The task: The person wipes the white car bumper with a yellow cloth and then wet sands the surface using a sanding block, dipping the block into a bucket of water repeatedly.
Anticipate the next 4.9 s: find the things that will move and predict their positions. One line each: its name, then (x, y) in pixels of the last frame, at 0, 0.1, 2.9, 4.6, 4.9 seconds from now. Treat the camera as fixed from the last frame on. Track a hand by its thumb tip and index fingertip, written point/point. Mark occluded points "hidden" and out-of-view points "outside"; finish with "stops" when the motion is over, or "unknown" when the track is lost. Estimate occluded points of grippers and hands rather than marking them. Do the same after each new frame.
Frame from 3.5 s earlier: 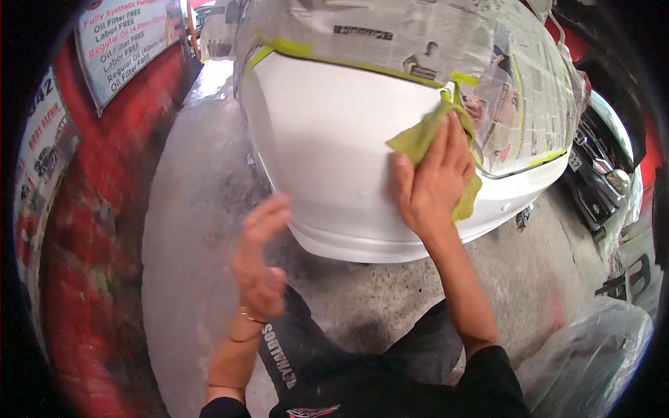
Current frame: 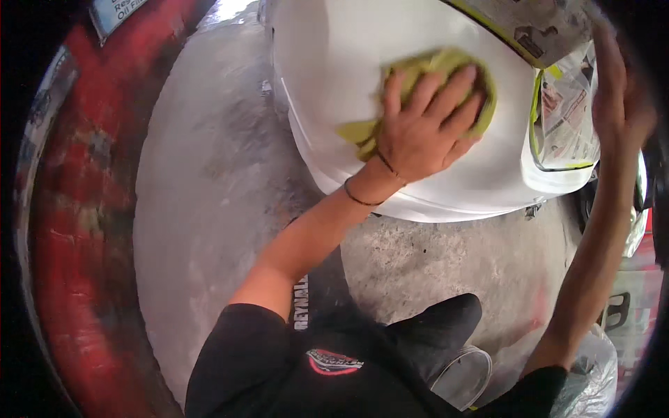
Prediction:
yellow cloth: (429, 94) (383, 109) (520, 199) (407, 227) (449, 227)
left hand: (476, 135)/(469, 95) (421, 137)/(407, 103) unknown

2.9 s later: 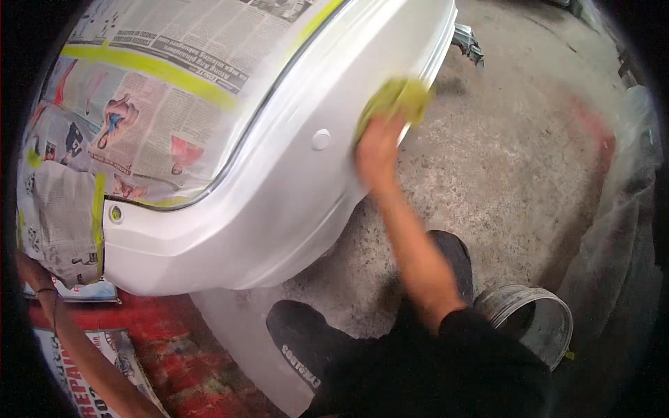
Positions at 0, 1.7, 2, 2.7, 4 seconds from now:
yellow cloth: (397, 104) (344, 247) (361, 221) (340, 254) (251, 288)
right hand: (371, 117)/(389, 99) (350, 227)/(336, 223) (367, 211)/(356, 205) (338, 251)/(330, 241) (384, 252)/(383, 233)

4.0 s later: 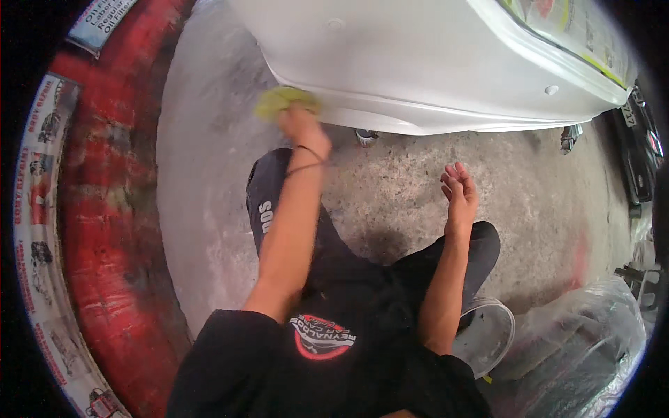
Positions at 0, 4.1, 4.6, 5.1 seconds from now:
yellow cloth: (284, 102) (272, 54) (255, 49) (301, 130)
left hand: (303, 99)/(308, 99) (271, 54)/(274, 50) (262, 49)/(267, 54) (298, 142)/(302, 129)

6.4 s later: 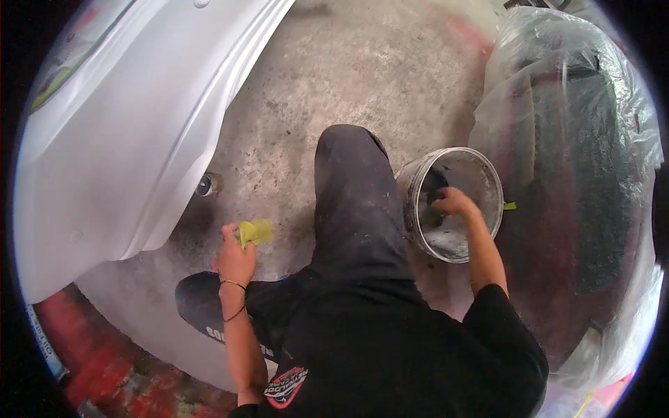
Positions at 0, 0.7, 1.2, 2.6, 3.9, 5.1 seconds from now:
yellow cloth: (254, 232) (294, 227) (276, 237) (269, 241) (281, 231) (214, 232)
black sanding block: (436, 188) (267, 187) (237, 208) (154, 230) (170, 213) (195, 243)
left hand: (248, 238)/(240, 227) (254, 200)/(281, 195) (218, 218)/(235, 213) (165, 231)/(148, 232) (147, 226)/(159, 224) (199, 247)/(198, 230)
right hand: (435, 206)/(440, 192) (262, 187)/(276, 178) (248, 221)/(253, 202) (258, 241)/(258, 221) (267, 231)/(268, 214) (194, 241)/(188, 228)

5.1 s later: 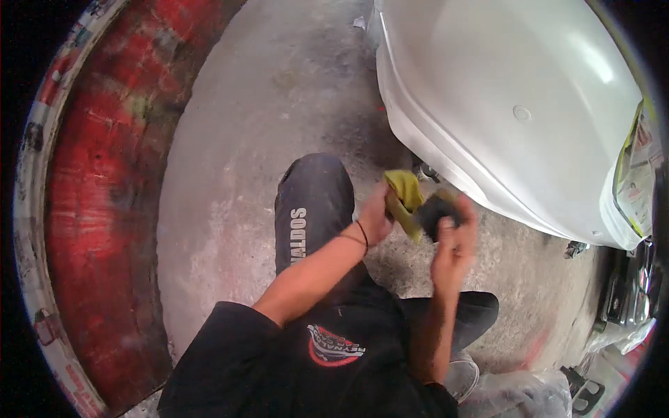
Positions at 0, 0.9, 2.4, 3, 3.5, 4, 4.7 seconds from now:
yellow cloth: (403, 199) (376, 73) (466, 191) (452, 144) (598, 114) (559, 197) (566, 26)
black sanding block: (439, 214) (599, 40) (589, 195) (511, 275) (500, 360) (459, 387) (457, 383)
left hand: (385, 179)/(400, 176) (373, 68)/(372, 67) (461, 182)/(466, 165) (478, 176)/(471, 151) (586, 191)/(584, 134) (556, 214)/(573, 213) unknown

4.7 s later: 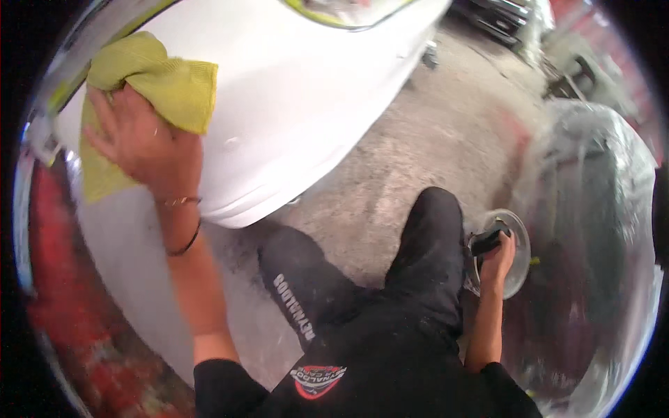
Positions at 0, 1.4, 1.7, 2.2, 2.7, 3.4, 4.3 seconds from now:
yellow cloth: (146, 94) (363, 55) (389, 31) (373, 43) (364, 46) (385, 72) (382, 4)
black sanding block: (488, 240) (454, 275) (456, 277) (496, 344) (538, 311) (590, 255) (530, 87)
left hand: (165, 93)/(111, 80) (364, 64)/(373, 63) (383, 37)/(394, 39) (378, 51)/(382, 51) (367, 55)/(382, 56) (383, 70)/(390, 77) outside/(361, 0)
right hand: (504, 229)/(502, 220) (458, 274)/(459, 279) (458, 271)/(458, 277) (502, 328)/(497, 337) (586, 313)/(585, 315) (593, 241)/(589, 250) (532, 82)/(532, 85)

